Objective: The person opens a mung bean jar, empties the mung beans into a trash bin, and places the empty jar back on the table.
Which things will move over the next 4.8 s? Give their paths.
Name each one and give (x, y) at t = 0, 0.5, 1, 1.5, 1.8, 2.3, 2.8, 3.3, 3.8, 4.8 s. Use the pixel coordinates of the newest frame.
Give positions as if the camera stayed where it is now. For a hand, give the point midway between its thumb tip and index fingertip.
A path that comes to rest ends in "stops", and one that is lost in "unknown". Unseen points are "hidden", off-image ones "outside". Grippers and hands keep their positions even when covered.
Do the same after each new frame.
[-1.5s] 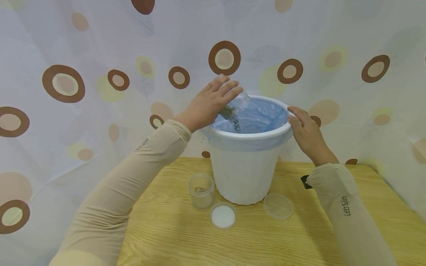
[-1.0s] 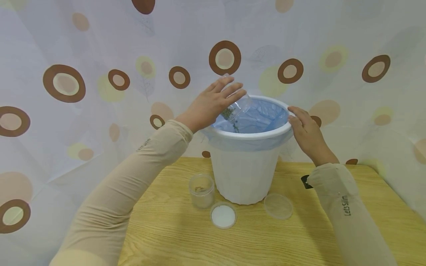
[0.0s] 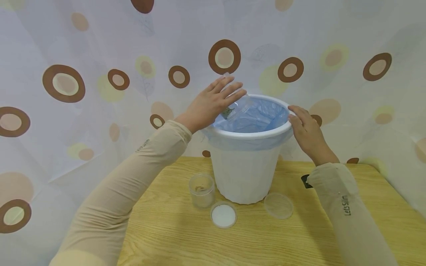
large clear plastic jar: (232, 97) (232, 98) (232, 84) (228, 96) (227, 97) (225, 97) (223, 97) (221, 95) stops
left hand: (234, 96) (236, 95) (234, 90) (232, 94) (230, 99) (229, 100) (227, 100) (224, 98) (224, 97) (228, 96)

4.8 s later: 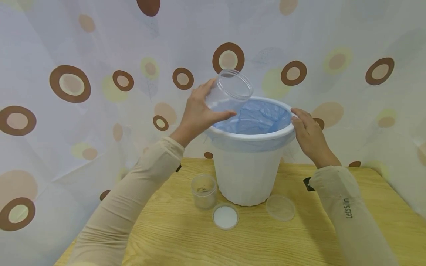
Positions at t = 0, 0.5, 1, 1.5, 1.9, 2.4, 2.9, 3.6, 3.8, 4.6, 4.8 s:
large clear plastic jar: (228, 95) (227, 98) (229, 102) (228, 105) (228, 109) (228, 111) (230, 115) (232, 126) (235, 131) (241, 158) (244, 164)
left hand: (232, 98) (231, 99) (231, 103) (231, 108) (231, 113) (231, 115) (233, 118) (235, 129) (236, 134) (242, 161) (244, 166)

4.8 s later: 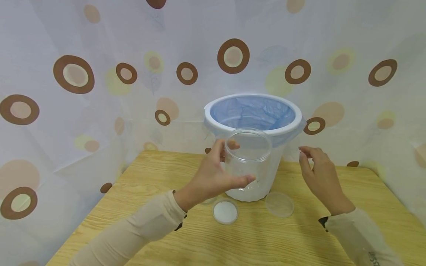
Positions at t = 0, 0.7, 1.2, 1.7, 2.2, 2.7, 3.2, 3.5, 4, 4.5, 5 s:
large clear plastic jar: (248, 160) (255, 179) (258, 189) (258, 194) (258, 200) (257, 204) (259, 208) stops
left hand: (247, 162) (255, 179) (259, 188) (259, 194) (259, 198) (258, 201) (259, 204) stops
right hand: (302, 150) (298, 158) (295, 163) (292, 166) (290, 168) (289, 169) (288, 169) stops

